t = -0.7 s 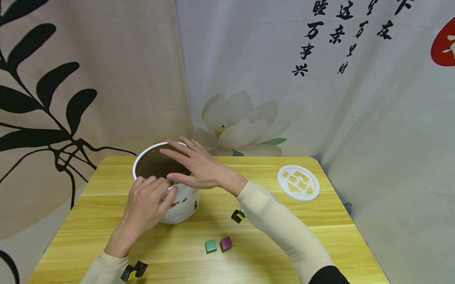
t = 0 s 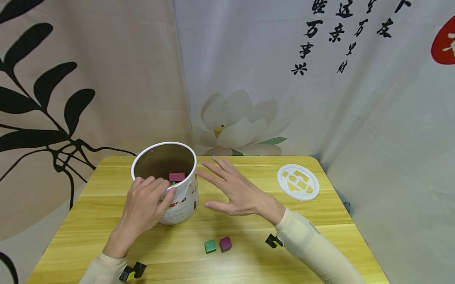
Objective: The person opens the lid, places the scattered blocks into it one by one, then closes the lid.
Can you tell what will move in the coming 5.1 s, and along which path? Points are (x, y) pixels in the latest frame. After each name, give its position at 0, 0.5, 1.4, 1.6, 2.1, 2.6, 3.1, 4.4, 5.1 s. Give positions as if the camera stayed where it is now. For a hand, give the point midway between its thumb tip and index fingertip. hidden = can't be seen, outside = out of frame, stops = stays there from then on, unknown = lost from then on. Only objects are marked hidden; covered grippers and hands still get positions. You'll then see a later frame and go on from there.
purple cube block: (225, 244) (225, 244) (225, 245) (225, 246) (229, 244) (230, 228) (226, 206) (185, 156) (171, 155)
right hand: (199, 189) (210, 221) (217, 249) (218, 249) (221, 248) (221, 231) (217, 210) (175, 159) (161, 158)

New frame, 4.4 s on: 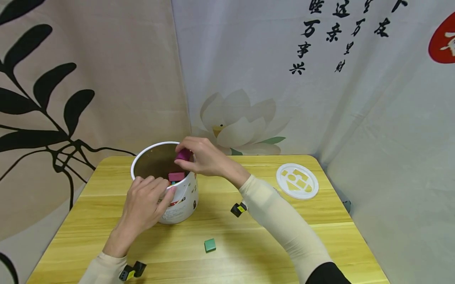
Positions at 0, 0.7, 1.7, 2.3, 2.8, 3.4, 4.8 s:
purple cube block: (183, 155) (170, 155) hidden hidden hidden hidden hidden
right hand: (174, 158) (160, 158) (157, 160) (182, 177) (198, 203) (197, 241) (209, 251)

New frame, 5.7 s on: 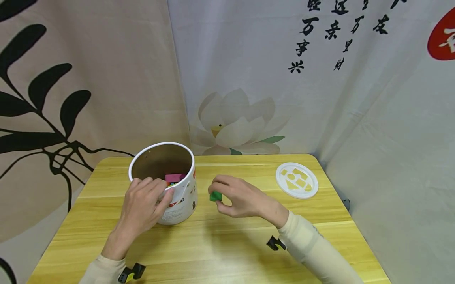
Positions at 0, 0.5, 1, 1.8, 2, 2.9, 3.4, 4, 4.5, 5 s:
green cube block: (215, 196) (197, 172) (174, 162) (160, 164) hidden hidden hidden hidden hidden hidden
right hand: (212, 199) (194, 175) (171, 165) (155, 166) (153, 165) (167, 160) (215, 169) (258, 181) (282, 190) (286, 193)

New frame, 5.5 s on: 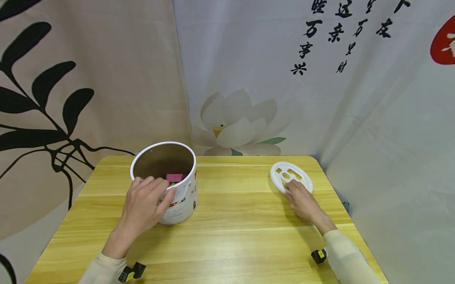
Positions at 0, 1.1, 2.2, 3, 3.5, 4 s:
white shape-sorter lid: (291, 178) (220, 148) (164, 160) (164, 163) stops
left hand: (165, 193) (165, 193) (141, 166) stops
right hand: (282, 190) (219, 168) (173, 178) (177, 161) stops

